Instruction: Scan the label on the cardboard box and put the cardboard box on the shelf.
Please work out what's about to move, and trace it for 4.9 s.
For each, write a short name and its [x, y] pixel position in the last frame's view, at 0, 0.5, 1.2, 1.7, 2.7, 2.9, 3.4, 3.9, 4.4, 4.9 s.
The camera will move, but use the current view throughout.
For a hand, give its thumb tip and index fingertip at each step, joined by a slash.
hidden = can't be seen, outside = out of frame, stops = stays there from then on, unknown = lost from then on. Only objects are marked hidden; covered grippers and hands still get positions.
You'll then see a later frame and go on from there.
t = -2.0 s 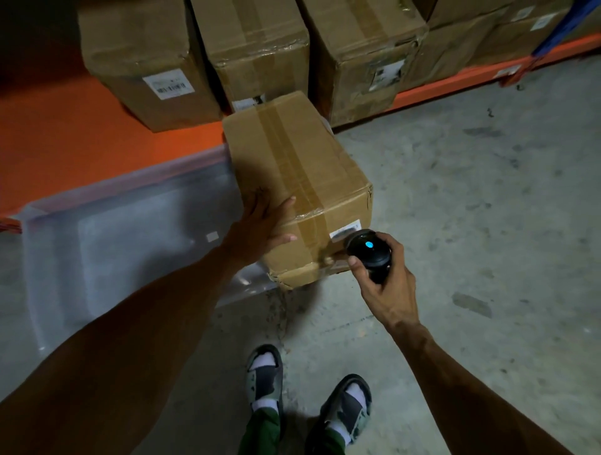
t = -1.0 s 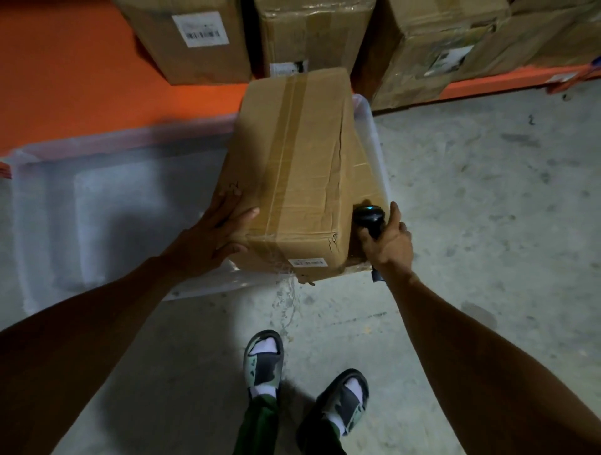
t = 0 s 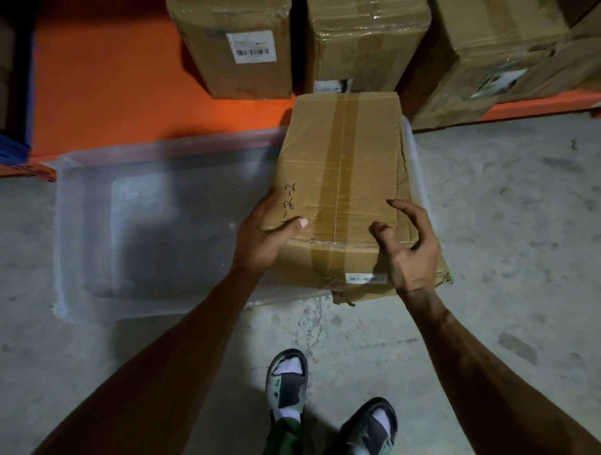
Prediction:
left hand: [306, 222]/[282, 192] [290, 179]/[260, 156] unknown
right hand: [380, 226]/[390, 205] [441, 182]/[451, 151] unknown

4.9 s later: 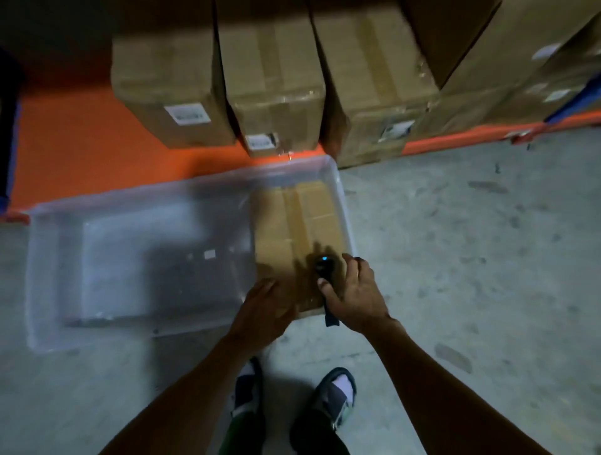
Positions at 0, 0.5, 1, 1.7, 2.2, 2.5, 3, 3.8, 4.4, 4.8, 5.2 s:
worn flat cardboard box with tilted label: [296, 242] [296, 248] [297, 228] [303, 228] [302, 228] [302, 222] [299, 187] [292, 150] [299, 141] [301, 144] [297, 155]
black handheld barcode scanner: [326, 281] [331, 277] [359, 246] [341, 289] [340, 288] [336, 282] [333, 259] [301, 256] [299, 255] [298, 257] [297, 262]
left hand: [295, 302]/[286, 296] [293, 315]/[288, 289] [279, 264]/[295, 247] [276, 266]/[292, 249] [278, 265]/[291, 248] [273, 240]/[281, 226] [292, 240]/[284, 187] [280, 198]/[290, 176] [281, 198]/[292, 162] [280, 200]/[292, 168] [274, 207]/[284, 180]
right hand: [322, 280]/[342, 259] [322, 280]/[337, 256] [349, 258]/[367, 228] [321, 288]/[342, 272] [320, 289]/[341, 271] [318, 284]/[341, 265] [318, 260]/[343, 239] [295, 237]/[311, 229] [295, 238]/[308, 228] [294, 241]/[308, 227] [334, 198]/[349, 189]

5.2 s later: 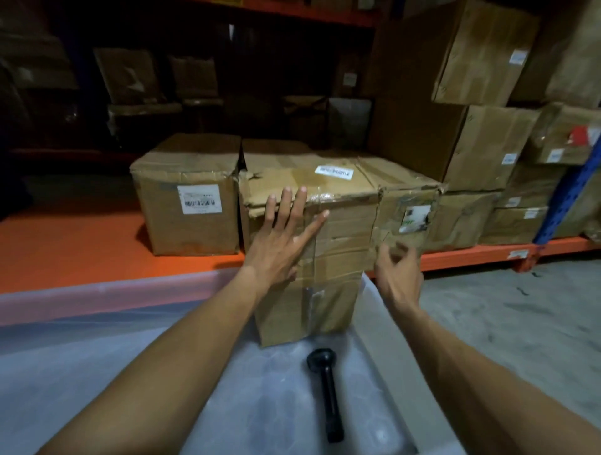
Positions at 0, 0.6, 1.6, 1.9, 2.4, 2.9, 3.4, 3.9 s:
worn flat cardboard box with tilted label: [310, 251] [318, 258] [348, 311] [352, 217] hidden hidden hidden hidden
left hand: [295, 274]/[319, 206] [320, 214]/[308, 186] [290, 249]/[292, 249] [286, 184]/[287, 167] unknown
right hand: [382, 243]/[394, 243] [360, 182]/[386, 169] [397, 243]/[391, 268] [437, 200]/[432, 195] unknown

